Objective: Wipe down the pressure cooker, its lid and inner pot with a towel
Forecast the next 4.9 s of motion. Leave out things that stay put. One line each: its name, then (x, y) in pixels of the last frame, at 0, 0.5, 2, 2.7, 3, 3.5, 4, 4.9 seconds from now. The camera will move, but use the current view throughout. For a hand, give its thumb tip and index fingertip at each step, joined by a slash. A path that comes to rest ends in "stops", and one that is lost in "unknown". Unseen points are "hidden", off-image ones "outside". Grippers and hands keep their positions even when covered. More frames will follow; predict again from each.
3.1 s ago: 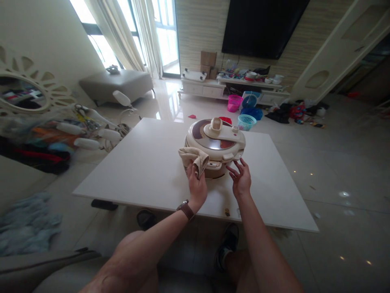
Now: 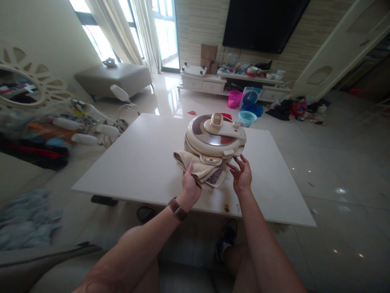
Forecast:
beige patterned towel: (200, 168) (200, 169) (186, 157) (186, 143) (184, 145) (183, 153) (187, 159) (173, 145)
left hand: (192, 163)/(195, 157) (193, 164)/(194, 158) (190, 154)/(186, 149) (195, 151)/(190, 143) (193, 150)/(189, 144) (191, 152)/(186, 147) (193, 157)/(190, 154) (163, 141)/(170, 135)

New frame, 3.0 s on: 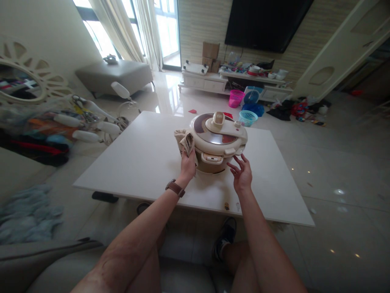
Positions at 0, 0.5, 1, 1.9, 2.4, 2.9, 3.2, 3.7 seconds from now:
beige patterned towel: (186, 143) (185, 151) (188, 157) (175, 143) (210, 169) (247, 171) (284, 134) (240, 127)
left hand: (194, 148)/(190, 142) (192, 150)/(187, 145) (195, 156)/(191, 153) (165, 138)/(172, 133) unknown
right hand: (241, 160)/(241, 154) (241, 160)/(241, 154) (241, 160)/(241, 154) (241, 160)/(241, 155) (235, 165)/(223, 168) (262, 170)/(260, 164) (276, 138)/(276, 138) (234, 140)/(240, 126)

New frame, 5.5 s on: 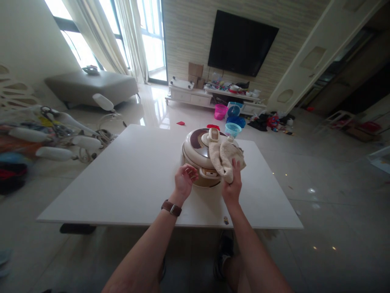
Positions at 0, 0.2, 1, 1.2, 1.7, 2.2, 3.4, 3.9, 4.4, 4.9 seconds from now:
beige patterned towel: (227, 157) (238, 158) (234, 169) (229, 175) (230, 175) (233, 173) hidden (225, 180) (223, 182) (212, 189)
right hand: (227, 175)/(230, 161) (235, 169)/(239, 164) (227, 176)/(227, 173) (222, 181)/(221, 177) (224, 179)/(222, 176) (224, 178)/(221, 176) unknown

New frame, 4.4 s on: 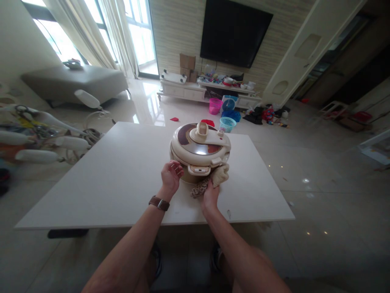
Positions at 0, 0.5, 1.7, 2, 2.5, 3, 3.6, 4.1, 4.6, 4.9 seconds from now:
beige patterned towel: (215, 178) (204, 185) (215, 176) (219, 173) (222, 174) (223, 171) (222, 171) (220, 174) (208, 183) (226, 175)
cream and brown pressure cooker: (200, 150) (200, 150) (200, 150) (200, 150) (200, 150) (200, 150) (200, 150) (199, 151) (195, 152) (189, 152)
left hand: (174, 162)/(176, 165) (172, 162)/(174, 164) (171, 164)/(171, 166) (176, 166)/(176, 168) (190, 174)/(191, 178) (203, 172)/(201, 181) (203, 170)/(201, 182) (196, 172)/(195, 182) (171, 162)/(172, 176) (157, 152)/(158, 165)

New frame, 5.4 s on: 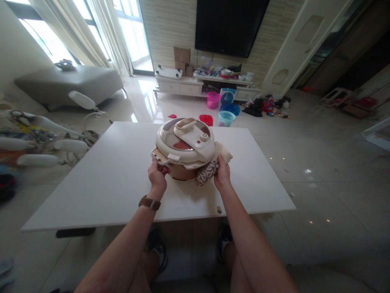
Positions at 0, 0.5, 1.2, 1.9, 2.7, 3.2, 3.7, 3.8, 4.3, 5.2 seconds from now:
beige patterned towel: (214, 166) (213, 166) (213, 167) (220, 167) (218, 169) (215, 166) (215, 166) (215, 166) (214, 167) (213, 176)
cream and brown pressure cooker: (185, 147) (184, 148) (185, 148) (182, 156) (184, 158) (192, 147) (195, 143) stops
left hand: (154, 154)/(161, 164) (154, 155)/(162, 165) (192, 164)/(191, 174) (163, 177)/(160, 186) (175, 184)/(161, 162) (187, 168)/(169, 146) (196, 162)/(174, 145) (196, 161)/(174, 146) (189, 155)/(188, 163) (170, 151)/(176, 161)
right hand: (220, 154)/(217, 154) (215, 153)/(215, 153) (215, 155)/(215, 154) (223, 157)/(223, 157) (220, 158)/(220, 157) (217, 158)/(218, 157) (216, 160)/(217, 158) (215, 160)/(217, 159) (215, 159)/(216, 159) (214, 167)/(216, 164)

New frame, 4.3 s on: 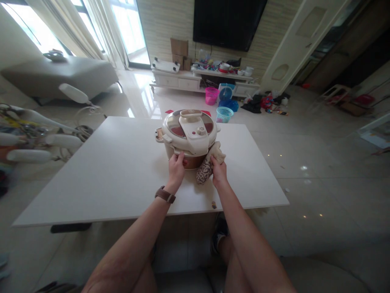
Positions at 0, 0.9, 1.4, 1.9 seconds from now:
beige patterned towel: (210, 163) (208, 172) (185, 182) (163, 111)
left hand: (184, 150)/(183, 158) (165, 146)/(171, 156) (180, 175)/(182, 171) (170, 134)/(165, 123)
right hand: (210, 155)/(212, 155) (209, 163)/(211, 160) (199, 169)/(197, 166) (203, 167)/(202, 167)

